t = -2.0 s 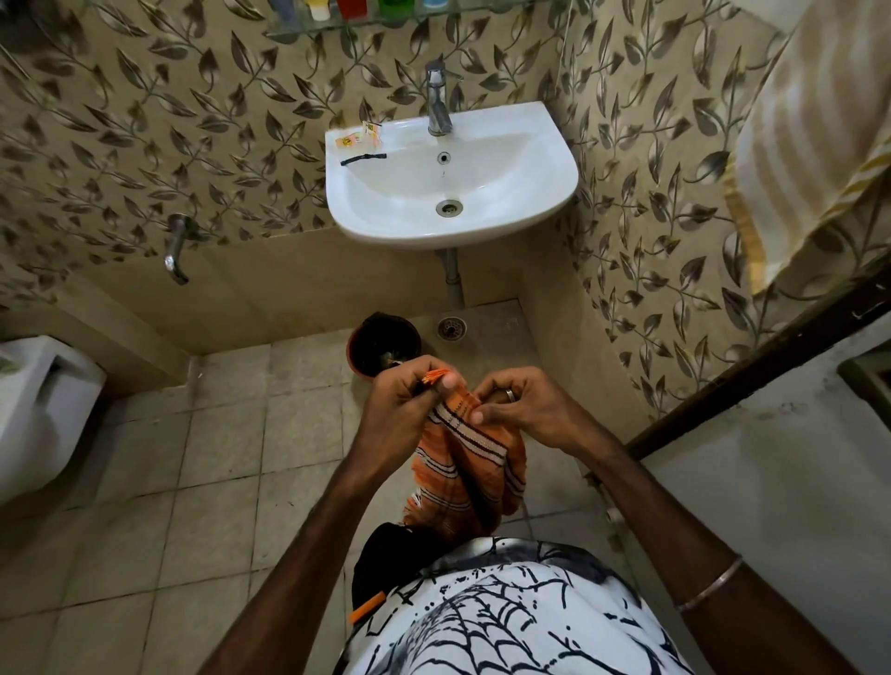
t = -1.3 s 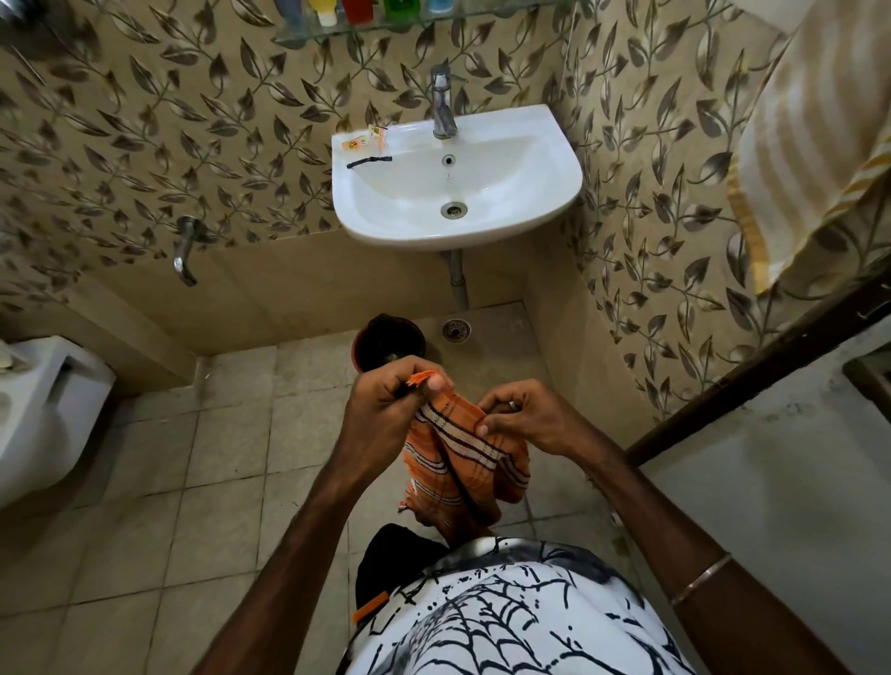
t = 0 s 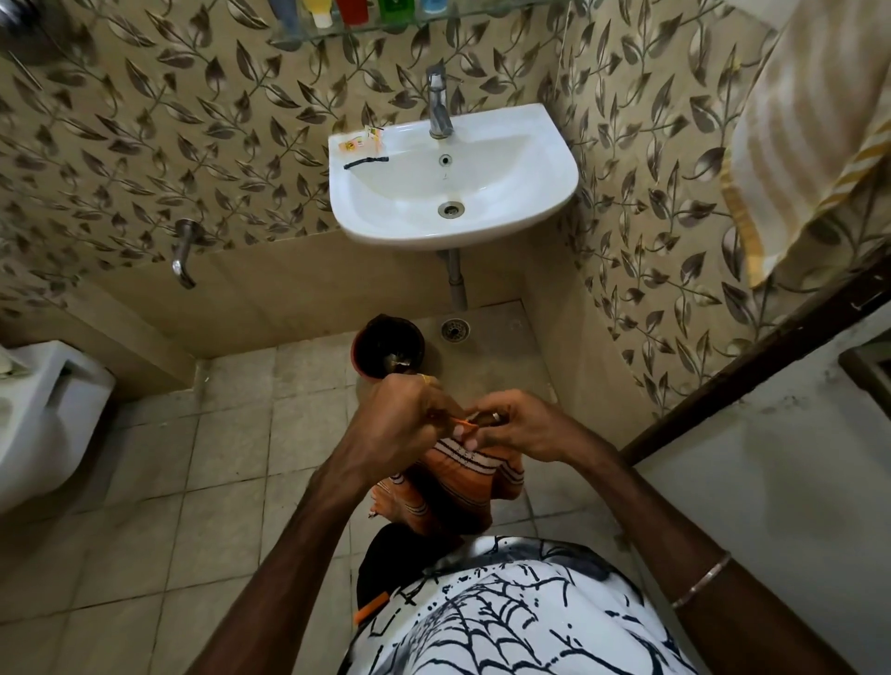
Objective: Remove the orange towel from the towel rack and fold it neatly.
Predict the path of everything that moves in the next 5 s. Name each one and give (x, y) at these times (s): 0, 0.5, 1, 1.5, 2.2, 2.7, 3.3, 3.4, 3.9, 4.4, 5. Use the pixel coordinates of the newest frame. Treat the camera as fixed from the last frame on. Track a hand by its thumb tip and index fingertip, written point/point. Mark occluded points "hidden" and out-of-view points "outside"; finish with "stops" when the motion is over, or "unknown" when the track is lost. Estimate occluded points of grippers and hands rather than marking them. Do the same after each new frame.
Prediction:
orange striped towel: (452, 480) (446, 469) (444, 464) (465, 478) (457, 466) (462, 468) (488, 469) (486, 470) (464, 462) (464, 469) (482, 464)
left hand: (459, 421)/(470, 416) (424, 415)/(432, 404) (437, 430)/(424, 369) (471, 420)/(467, 419) (428, 417)/(432, 408) (462, 421)/(472, 404) (470, 417)/(478, 412) (464, 413)/(477, 407) (433, 414)/(453, 398) (482, 442)/(469, 374) (451, 411)/(465, 403)
right hand: (460, 442)/(448, 421) (472, 438)/(478, 420) (466, 428)/(474, 416) (463, 441)/(463, 426) (478, 436)/(480, 420) (474, 431)/(481, 420) (485, 433)/(490, 418) (485, 441)/(483, 425) (495, 434)/(497, 417) (475, 429)/(485, 416) (506, 438)/(506, 418)

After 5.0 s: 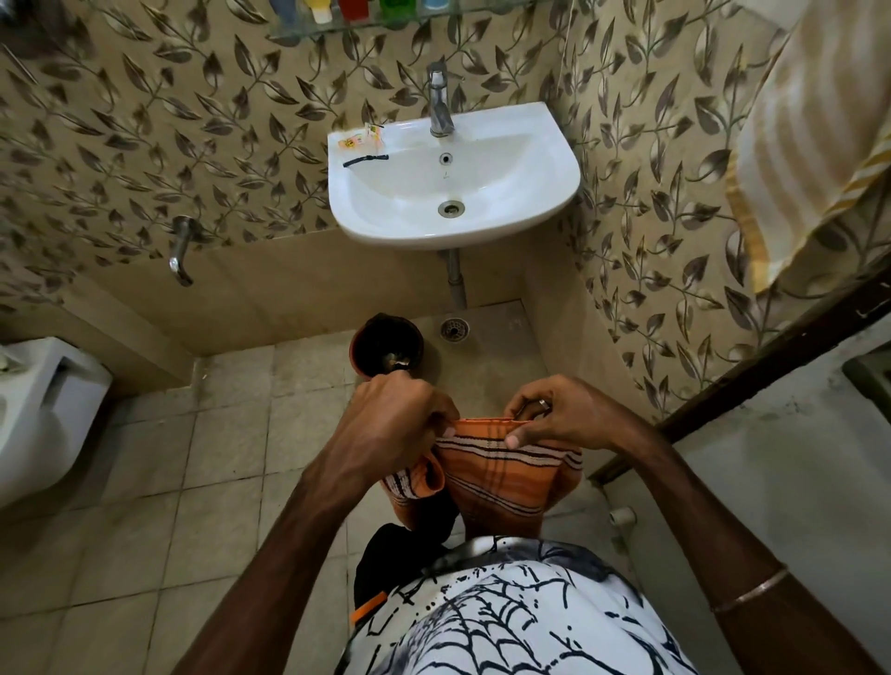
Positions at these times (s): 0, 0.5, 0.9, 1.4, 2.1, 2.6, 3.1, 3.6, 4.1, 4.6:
orange striped towel: (480, 470) (470, 463) (479, 474) (483, 467) (475, 470) (488, 464) (484, 467) (486, 456) (471, 455) (474, 437)
left hand: (449, 417)/(463, 409) (430, 417)/(443, 395) (486, 419)/(486, 409) (450, 414)/(459, 407) (490, 419)/(491, 400) (455, 409)/(463, 397) (491, 446)/(479, 369) (481, 415)/(484, 395) (477, 409)/(480, 397) (462, 386)/(453, 376)
right hand: (505, 444)/(505, 424) (499, 426)/(508, 412) (489, 433)/(497, 416) (513, 434)/(513, 413) (491, 423)/(499, 406) (522, 432)/(520, 405) (502, 424)/(506, 413) (528, 421)/(526, 402) (531, 398)/(528, 383) (561, 378)/(555, 365)

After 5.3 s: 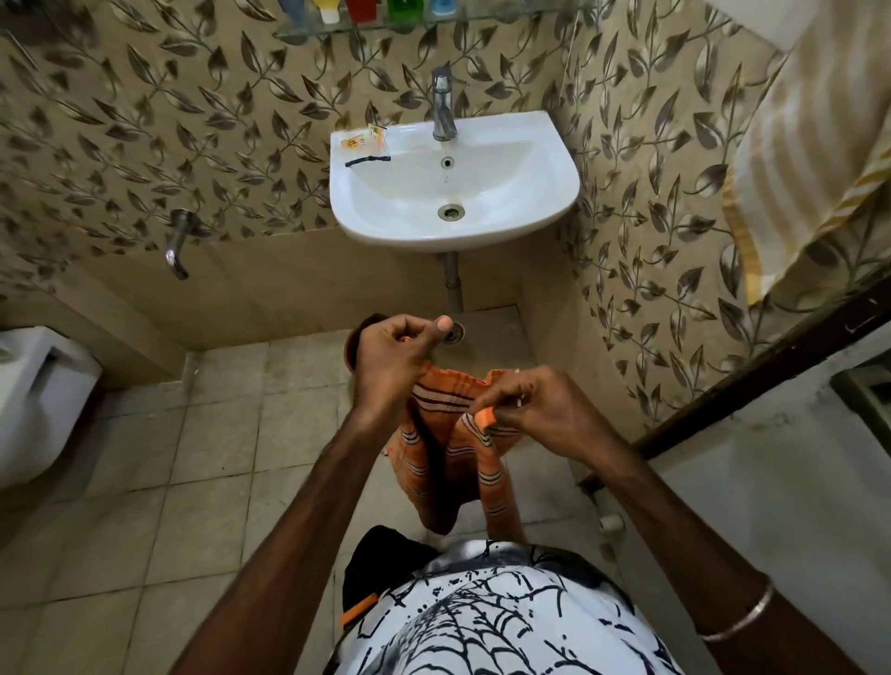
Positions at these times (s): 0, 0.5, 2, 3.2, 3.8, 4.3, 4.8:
orange striped towel: (457, 443) (458, 442) (455, 463) (430, 425) (435, 412) (450, 406) (465, 383)
left hand: (451, 316)/(442, 334) (443, 389)/(447, 360) (467, 392)/(472, 373) (375, 323)/(379, 322) (345, 323)/(350, 313) (335, 325)/(340, 319) (322, 304)/(328, 303)
right hand: (483, 417)/(471, 406) (476, 387)/(470, 380) (463, 379)/(462, 353) (492, 429)/(484, 411) (552, 368)/(549, 357) (560, 346)/(564, 332) (557, 308)/(563, 303)

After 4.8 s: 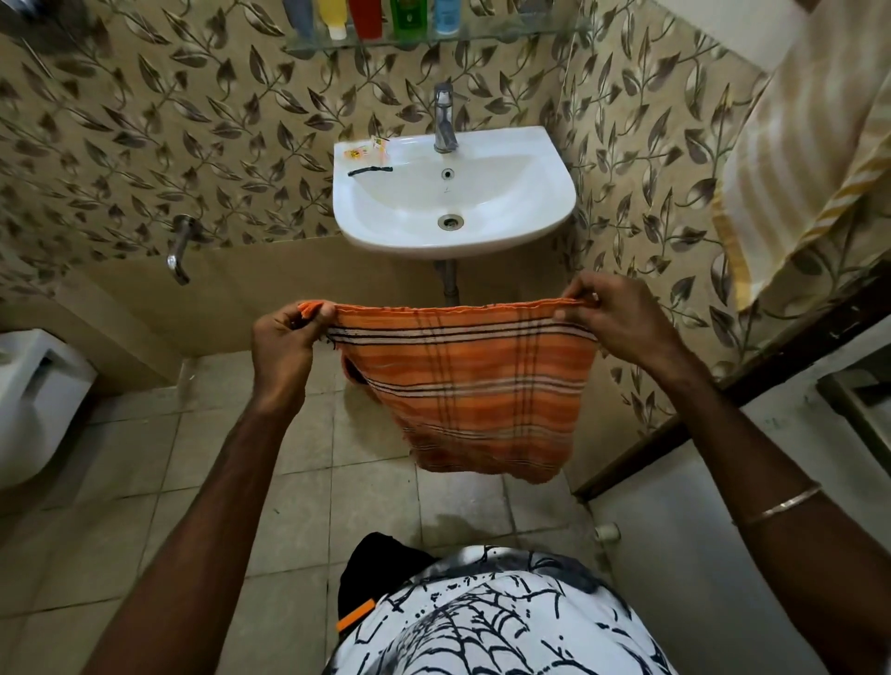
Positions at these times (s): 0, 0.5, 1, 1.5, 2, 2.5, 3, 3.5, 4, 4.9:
orange striped towel: (466, 383) (470, 393) (468, 406) (453, 379) (467, 362) (440, 356) (424, 332) (455, 324) (432, 336) (415, 338)
left hand: (327, 305)/(334, 304) (333, 298)/(338, 298) (352, 295)/(356, 291) (402, 325)/(405, 332) (475, 325)/(457, 299) (419, 266)/(418, 254) (379, 311)/(386, 258) (434, 240)/(424, 223) (342, 261)/(400, 258) (394, 303)/(409, 277)
right hand: (555, 312)/(561, 306) (560, 341)/(543, 313) (538, 395)/(472, 347) (498, 327)/(483, 291) (475, 280)/(488, 253) (491, 266)/(530, 216) (454, 252)/(442, 232) (544, 218)/(487, 243) (474, 237)/(444, 243) (463, 287)/(452, 278)

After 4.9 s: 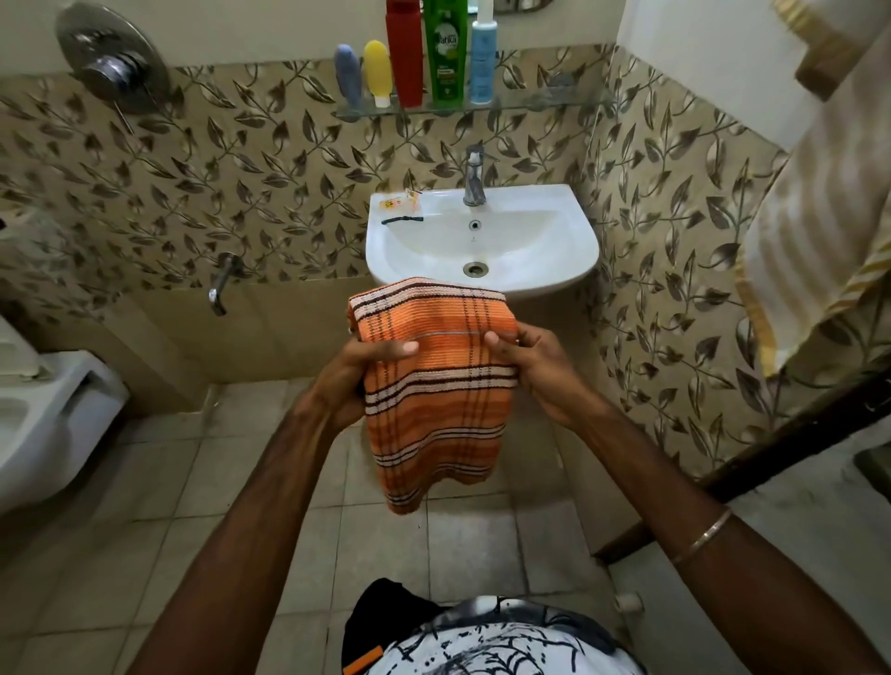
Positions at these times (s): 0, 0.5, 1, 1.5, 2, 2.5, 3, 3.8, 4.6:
orange striped towel: (436, 387) (450, 421) (451, 390) (467, 382) (435, 353) (372, 271) (394, 208) outside outside
left hand: (418, 353)/(434, 328) (429, 358)/(416, 356) (417, 361)/(419, 331) (491, 314)/(465, 275) (467, 248)/(453, 249) (406, 189)/(407, 168) (346, 195)/(375, 190) outside outside
right hand: (485, 340)/(475, 329) (487, 323)/(498, 301) (487, 347)/(489, 321) (469, 305)/(477, 277) (473, 395)/(466, 363) (400, 267)/(399, 233) (426, 178)/(429, 152) outside outside

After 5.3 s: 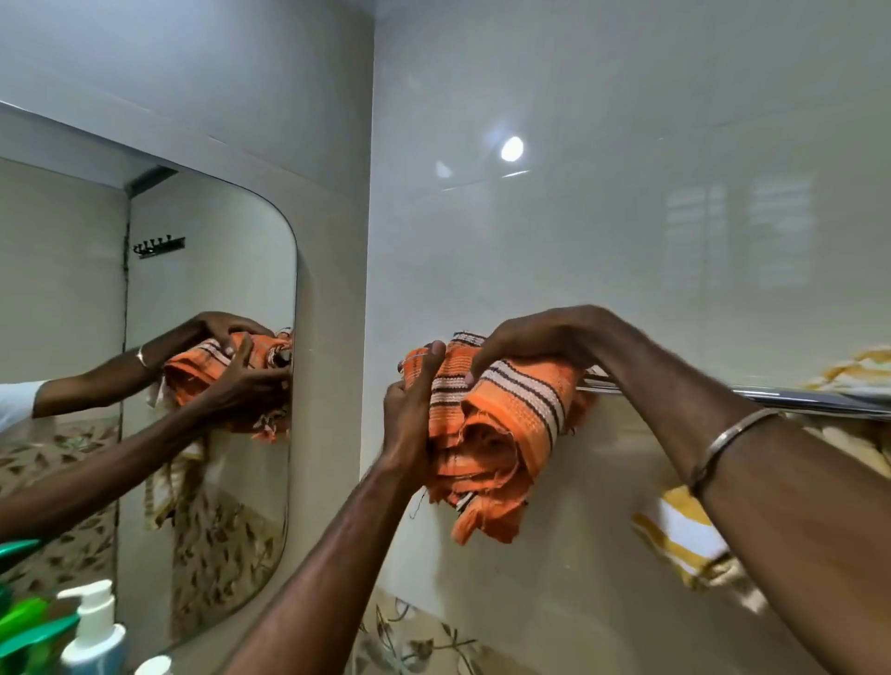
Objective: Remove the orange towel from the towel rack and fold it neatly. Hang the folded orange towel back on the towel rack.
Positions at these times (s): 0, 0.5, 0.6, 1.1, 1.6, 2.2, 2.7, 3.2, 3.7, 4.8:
orange striped towel: (490, 425) (495, 434) (493, 432) (494, 432) (490, 439) (493, 434) (505, 429) (504, 436) (528, 461) (528, 461)
yellow and white striped towel: (780, 480) (780, 480) (780, 480) (780, 480) (780, 480) (780, 480) (780, 480) (780, 480) outside outside
left hand: (440, 347)/(455, 375) (453, 383)/(458, 405) (453, 394)/(455, 417) (437, 397)/(438, 399) (454, 306)/(474, 340) (446, 339)/(447, 348) (450, 382)/(462, 393) (441, 394)/(447, 431) (470, 381)/(440, 368) outside
right hand: (469, 384)/(484, 384) (474, 398)/(478, 385) (482, 412)/(478, 371) (525, 417)/(520, 372) (444, 357)/(479, 344) (471, 403)/(493, 333) (522, 437)/(591, 399) (540, 468)/(585, 413) (848, 369)/(888, 361) outside

